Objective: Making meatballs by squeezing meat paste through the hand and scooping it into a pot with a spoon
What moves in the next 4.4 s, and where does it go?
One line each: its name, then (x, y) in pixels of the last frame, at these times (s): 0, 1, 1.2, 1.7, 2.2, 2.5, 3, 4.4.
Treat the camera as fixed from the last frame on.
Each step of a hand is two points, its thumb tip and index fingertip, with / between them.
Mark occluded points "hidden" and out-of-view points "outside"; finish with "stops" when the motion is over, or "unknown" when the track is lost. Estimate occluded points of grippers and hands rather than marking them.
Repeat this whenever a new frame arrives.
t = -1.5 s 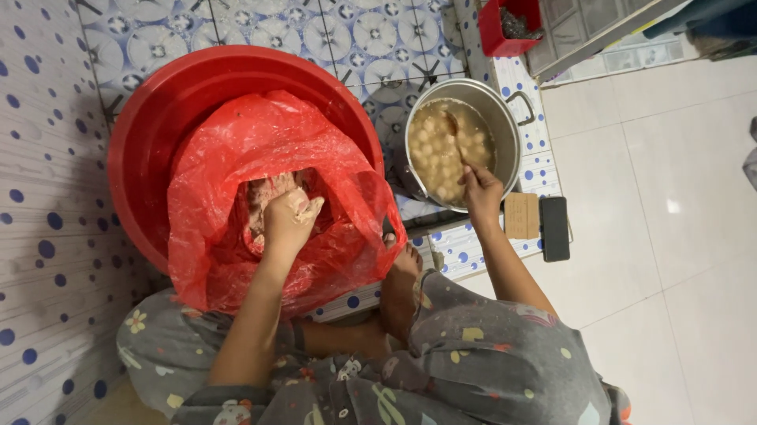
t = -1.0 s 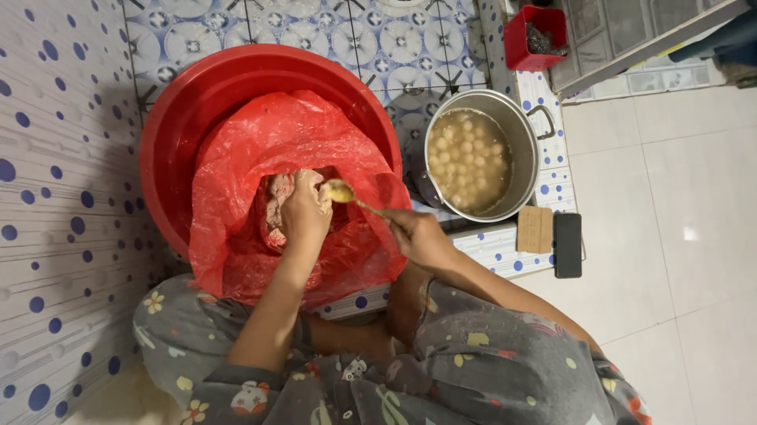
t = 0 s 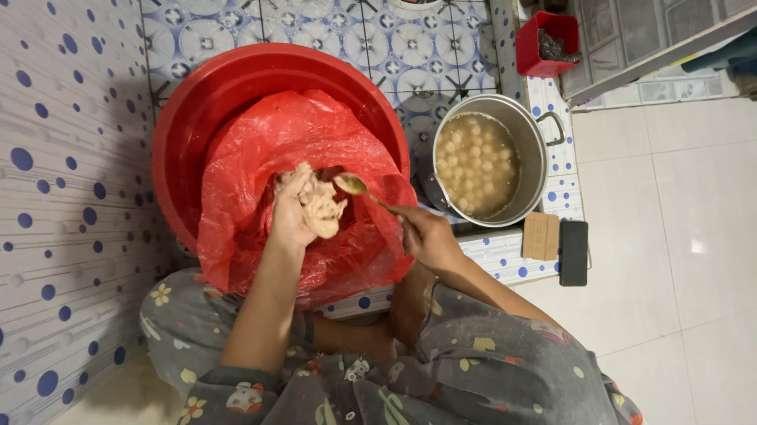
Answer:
gold metal spoon: (371, 197) (370, 232) (371, 228) (373, 225) (369, 226) (373, 218) (356, 185) (504, 206)
left hand: (312, 163)/(311, 192) (340, 194)/(325, 208) (324, 190)/(326, 191) (344, 200)/(331, 203) (342, 202)/(331, 199) (339, 201)/(324, 201) (348, 203)/(336, 196) (341, 197)/(330, 206)
right hand: (397, 222)/(388, 212) (399, 241)/(392, 240) (401, 238)/(394, 237) (400, 236)/(395, 234) (399, 241)/(392, 237) (402, 234)/(395, 230) (401, 218)/(389, 205) (516, 225)/(514, 222)

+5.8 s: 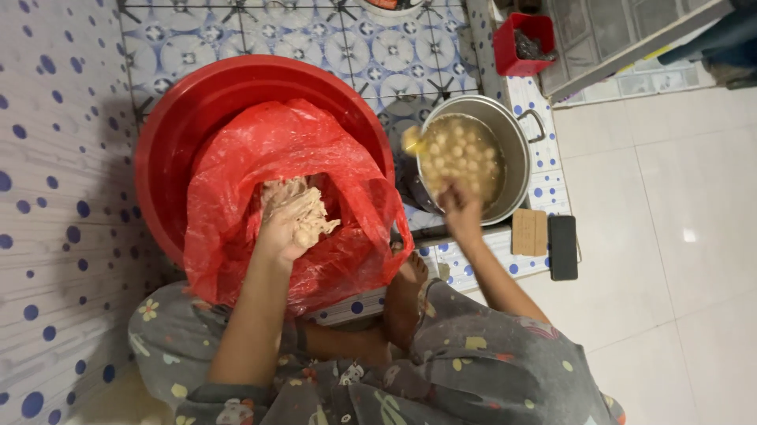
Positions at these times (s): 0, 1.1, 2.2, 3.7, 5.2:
gold metal spoon: (426, 162) (345, 199) (373, 192) (376, 197) (335, 196)
round pale meatball: hidden hidden hidden (302, 215) (309, 201)
left hand: (313, 193)/(299, 209) (283, 175)/(305, 188) (321, 199)/(311, 197) (330, 213)/(317, 209) (338, 202)/(330, 208)
right hand: (441, 189)/(437, 189) (383, 233)/(367, 216) (400, 220)/(389, 207) (402, 220)/(392, 208) (379, 227)/(362, 212)

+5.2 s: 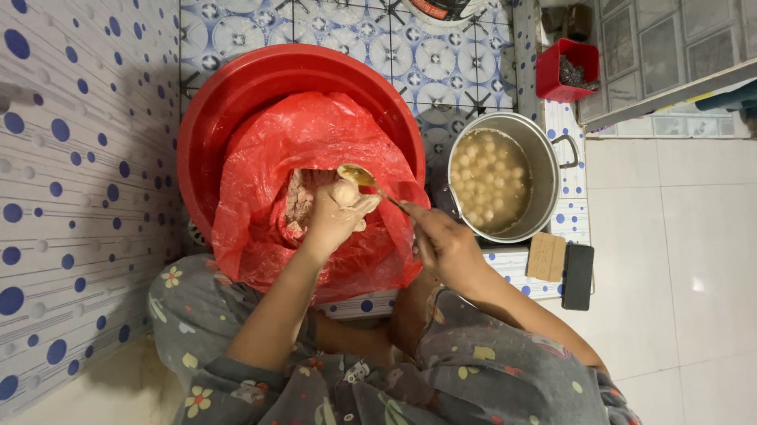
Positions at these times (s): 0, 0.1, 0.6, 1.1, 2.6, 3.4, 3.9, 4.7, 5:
gold metal spoon: (378, 190) (378, 194) (429, 195) (519, 179) (394, 194) (416, 193) (415, 192) (407, 192) (390, 192)
round pale meatball: (345, 192) (346, 191) (412, 174) hidden hidden hidden hidden hidden hidden
left hand: (374, 197)/(365, 202) (374, 195)/(365, 197) (357, 196)/(352, 198) (359, 205)/(352, 207) (341, 185)/(342, 191) (369, 202)/(360, 197) (361, 204)/(360, 211) (371, 198)/(364, 195) (386, 203)/(369, 195)
right hand: (417, 226)/(403, 210) (414, 229)/(401, 214) (451, 221)/(443, 218) (518, 194)/(518, 185) (425, 228)/(413, 216) (440, 218)/(432, 206) (440, 217)/(430, 205) (434, 217)/(425, 204) (425, 224)/(412, 208)

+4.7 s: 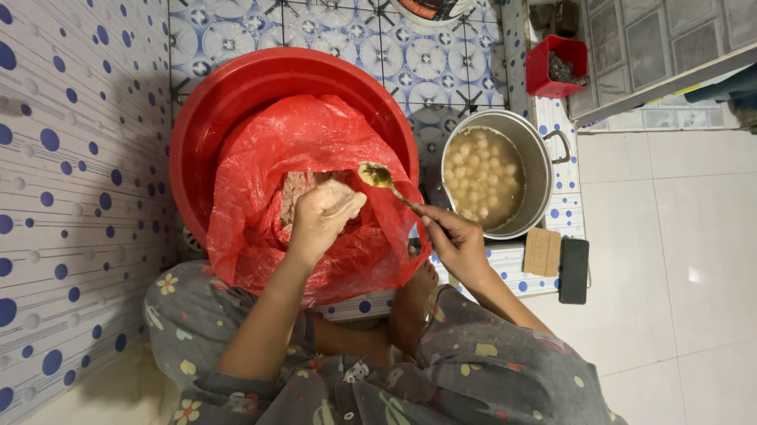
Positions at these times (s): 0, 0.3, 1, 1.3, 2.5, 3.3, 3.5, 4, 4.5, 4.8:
gold metal spoon: (396, 194) (378, 195) (427, 195) (511, 171) (514, 184) (512, 186) (512, 188) (511, 189) (498, 176) (467, 186)
lump of pale meat paste: (336, 201) (344, 203) (341, 203) (336, 207) (305, 196) (312, 199) (315, 199) (311, 203) (323, 202) (315, 195)
round pale meatball: hidden (343, 197) (409, 175) hidden hidden hidden hidden hidden hidden hidden
left hand: (361, 200)/(354, 198) (376, 205)/(359, 198) (355, 210)/(347, 210) (352, 213)/(343, 216) (299, 196)/(294, 181) (305, 217)/(297, 195) (312, 222)/(305, 198) (320, 236)/(317, 209) (332, 186)/(329, 195) (285, 173)/(313, 171)
right hand: (423, 218)/(414, 205) (415, 226)/(401, 210) (451, 218)/(447, 220) (510, 189)/(506, 190) (515, 204)/(516, 194) (517, 207)/(517, 197) (517, 208)/(516, 199) (516, 210)/(515, 200) (504, 200)/(504, 191) (477, 214)/(474, 208)

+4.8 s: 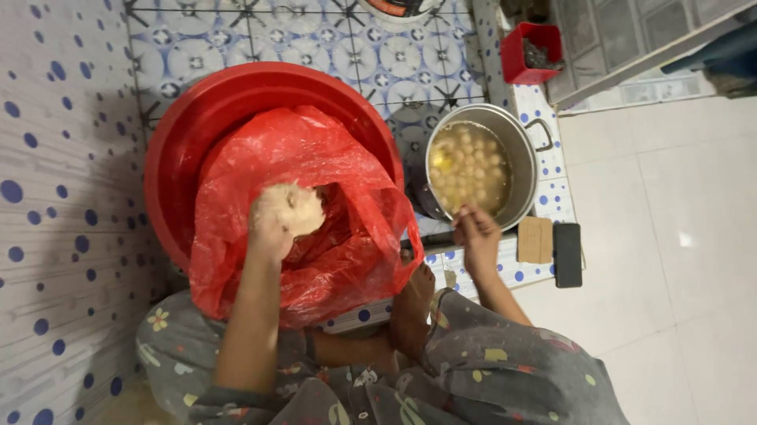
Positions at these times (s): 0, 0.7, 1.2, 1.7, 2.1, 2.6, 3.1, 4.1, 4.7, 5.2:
gold metal spoon: (451, 183) (413, 205) (414, 204) (413, 204) (415, 206) (411, 203) (408, 203) (357, 201) (408, 209) (507, 200)
lump of pale meat paste: (297, 210) (304, 222) (303, 225) (296, 215) (297, 214) (298, 208) (303, 203) (325, 214) (323, 214) (289, 210)
round pale meatball: hidden hidden hidden hidden (296, 204) (296, 202) (305, 203) (323, 204) (389, 193) hidden
left hand: (264, 191)/(292, 185) (295, 193)/(298, 198) (319, 207)/(306, 205) (320, 205)/(314, 202) (320, 218)/(308, 212) (326, 200)/(315, 202) (331, 201)/(324, 202) (362, 206)/(352, 213) (339, 215)/(333, 211) (316, 231)/(298, 201)
right hand: (464, 210)/(460, 204) (433, 232)/(427, 220) (433, 233)/(427, 220) (432, 233)/(426, 220) (435, 232)/(428, 219) (432, 231)/(425, 219) (430, 229)/(422, 218) (404, 233)/(387, 219) (438, 229)/(429, 222) (513, 217)/(511, 208)

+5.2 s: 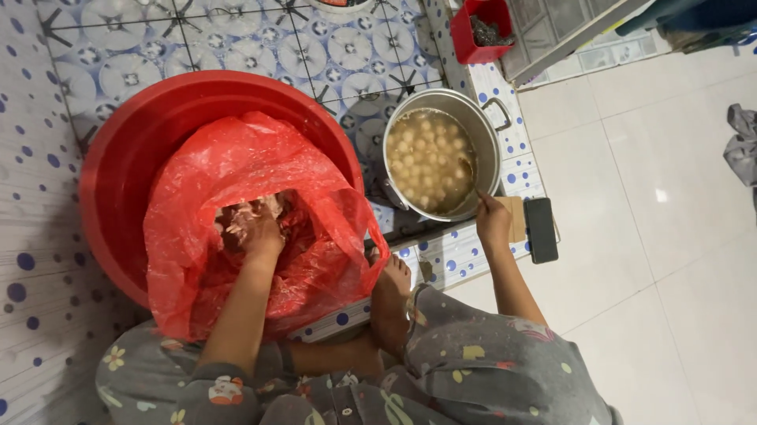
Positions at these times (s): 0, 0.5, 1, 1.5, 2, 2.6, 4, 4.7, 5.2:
gold metal spoon: (472, 184) (446, 164) (432, 169) (447, 156) (451, 154) (400, 163) (275, 209) (400, 195) (470, 187)
lump of pale meat paste: (253, 221) (260, 216) (270, 228) (266, 230) (270, 231) (256, 225) (277, 232) (278, 215) (256, 215)
round pale meatball: hidden hidden hidden hidden hidden hidden (260, 211) (378, 176) hidden
left hand: (285, 239)/(262, 210) (283, 234)/(263, 211) (269, 198)/(281, 212) (267, 205)/(260, 205) (271, 213)/(263, 210) (270, 204)/(255, 203) (295, 208)/(289, 207) (287, 213)/(279, 214) (266, 240)/(257, 234)
right hand: (479, 201)/(477, 192) (458, 179)/(455, 174) (445, 181)/(440, 174) (458, 184)/(454, 167) (457, 182)/(453, 169) (409, 194)/(404, 199) (330, 232)/(304, 219) (421, 212)/(416, 202) (479, 208)/(476, 198)

